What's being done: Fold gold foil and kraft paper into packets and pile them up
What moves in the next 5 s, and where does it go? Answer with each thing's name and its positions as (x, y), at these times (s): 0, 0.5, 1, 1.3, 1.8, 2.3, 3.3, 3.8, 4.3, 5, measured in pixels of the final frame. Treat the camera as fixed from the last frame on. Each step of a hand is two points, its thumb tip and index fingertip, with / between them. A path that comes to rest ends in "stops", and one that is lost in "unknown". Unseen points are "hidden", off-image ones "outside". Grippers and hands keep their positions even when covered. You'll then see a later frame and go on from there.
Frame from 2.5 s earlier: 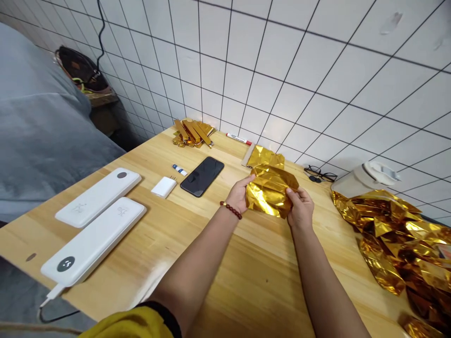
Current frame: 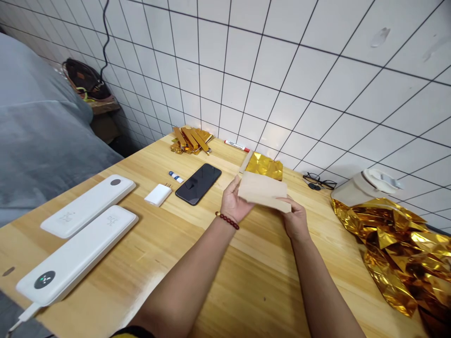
gold foil sheet with kraft paper back: (264, 192) (264, 185) (262, 185) (261, 186) (262, 187) (263, 187) (269, 187) (268, 181) (260, 184) (263, 194)
left hand: (244, 181)/(253, 176) (255, 186)/(256, 182) (254, 186)/(254, 183) (253, 182)/(254, 180) (251, 180)/(253, 180) (251, 179)/(254, 180) (263, 186)/(259, 184) (262, 184)/(259, 187) (259, 184)/(256, 182) (253, 190)/(243, 175)
right hand: (275, 205)/(275, 201) (278, 200)/(275, 199) (274, 203)/(274, 192) (275, 200)/(272, 198) (276, 200)/(278, 200) (280, 198)/(281, 198) (281, 198)/(281, 198) (281, 198)/(280, 197) (278, 201)/(287, 187) (277, 204)/(285, 187)

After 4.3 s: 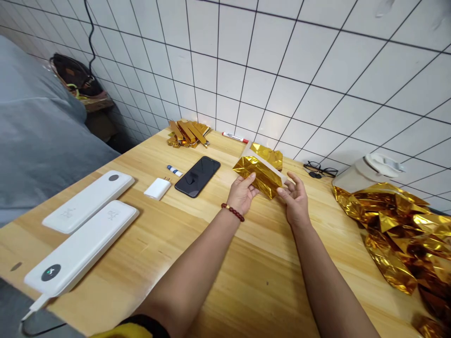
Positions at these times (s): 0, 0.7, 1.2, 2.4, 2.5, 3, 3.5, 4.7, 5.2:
gold foil sheet with kraft paper back: (259, 174) (262, 183) (263, 207) (261, 210) (260, 211) (260, 211) (263, 210) (262, 220) (263, 219)
left hand: (258, 173)/(255, 172) (252, 180)/(242, 165) (248, 207)/(251, 189) (245, 211)/(244, 192) (245, 211)/(244, 192) (244, 212)/(243, 191) (244, 212)/(245, 197) (266, 244)/(266, 237) (264, 235)/(258, 230)
right hand: (278, 189)/(287, 175) (277, 192)/(285, 176) (285, 219)/(291, 204) (255, 250)/(259, 218) (249, 253)/(253, 219) (274, 233)/(278, 215) (281, 231)/(291, 210) (276, 234)/(274, 224) (275, 234)/(271, 234)

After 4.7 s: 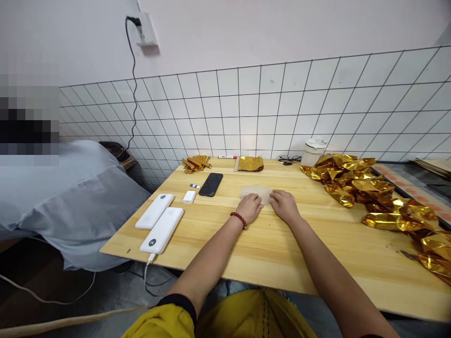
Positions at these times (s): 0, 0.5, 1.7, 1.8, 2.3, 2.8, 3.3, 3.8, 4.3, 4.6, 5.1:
left hand: (263, 206)/(263, 204) (260, 202)/(258, 203) (250, 199)/(247, 191) (250, 199)/(247, 191) (250, 199)/(240, 183) (248, 196)/(247, 190) (250, 193)/(246, 188) (248, 194)/(244, 185) (253, 194)/(248, 189) (250, 190)/(246, 186) (254, 197)/(248, 184)
right hand: (269, 201)/(267, 197) (268, 201)/(266, 203) (271, 199)/(273, 189) (271, 199)/(272, 189) (272, 200)/(277, 181) (272, 199)/(277, 184) (274, 198)/(273, 188) (276, 195)/(272, 197) (273, 196)/(272, 191) (271, 198)/(271, 196) (270, 201)/(270, 188)

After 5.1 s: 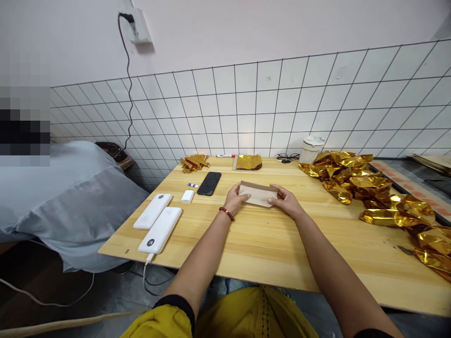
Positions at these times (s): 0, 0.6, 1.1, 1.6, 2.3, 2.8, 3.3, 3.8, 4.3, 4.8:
left hand: (252, 196)/(246, 182) (256, 203)/(250, 182) (257, 199)/(251, 185) (254, 194)/(251, 196) (251, 192)/(250, 192) (253, 194)/(249, 194) (252, 195)/(251, 192) (252, 192)/(247, 192) stops
right hand: (269, 200)/(269, 186) (282, 185)/(280, 188) (279, 187)/(276, 188) (276, 189)/(274, 193) (271, 197)/(271, 189) (270, 198)/(269, 191) (275, 196)/(272, 191) (273, 194)/(269, 193) (270, 196)/(269, 189) (272, 193)/(270, 189)

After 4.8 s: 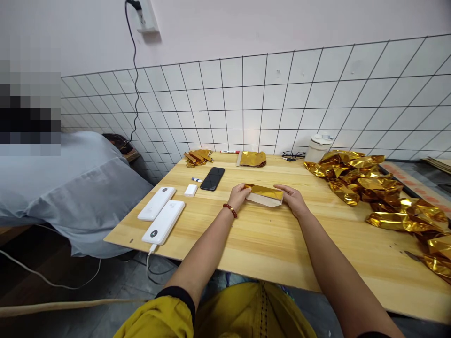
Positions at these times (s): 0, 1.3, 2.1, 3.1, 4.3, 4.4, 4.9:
gold foil sheet with kraft paper back: (264, 195) (259, 196) (256, 191) (259, 193) (276, 189) (273, 191) (262, 191)
left hand: (253, 189)/(251, 191) (260, 192)/(255, 189) (262, 192)/(259, 187) (265, 194)/(261, 192) (265, 195)/(259, 198) (262, 192)/(259, 193) (256, 185)/(257, 185)
right hand: (276, 191)/(274, 186) (269, 203)/(265, 198) (271, 197)/(268, 194) (271, 197)/(268, 196) (273, 197)/(272, 195) (272, 199)/(271, 192) (273, 194)/(271, 188)

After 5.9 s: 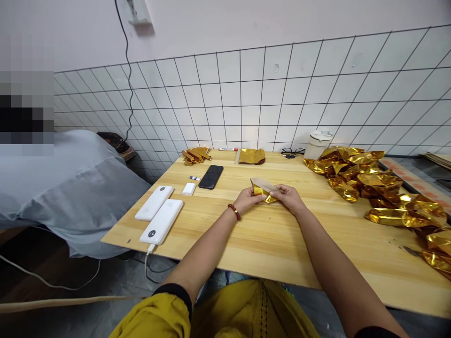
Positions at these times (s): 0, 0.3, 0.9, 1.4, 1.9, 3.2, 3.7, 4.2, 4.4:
gold foil sheet with kraft paper back: (264, 190) (263, 186) (262, 184) (257, 188) (261, 184) (262, 186) (252, 186) (244, 184) (241, 183)
left hand: (267, 197)/(266, 192) (268, 196)/(265, 198) (263, 190)/(259, 192) (265, 190)/(260, 190) (255, 192)/(255, 190) (266, 196)/(264, 187) (255, 183)/(253, 182) (241, 179)/(246, 179) (241, 179)/(246, 179)
right hand: (269, 193)/(271, 190) (274, 188)/(271, 189) (271, 193)/(269, 193) (269, 198)/(265, 198) (277, 185)/(275, 189) (272, 196)/(272, 194) (262, 207)/(264, 206) (269, 189)/(267, 196) (268, 190)/(266, 197)

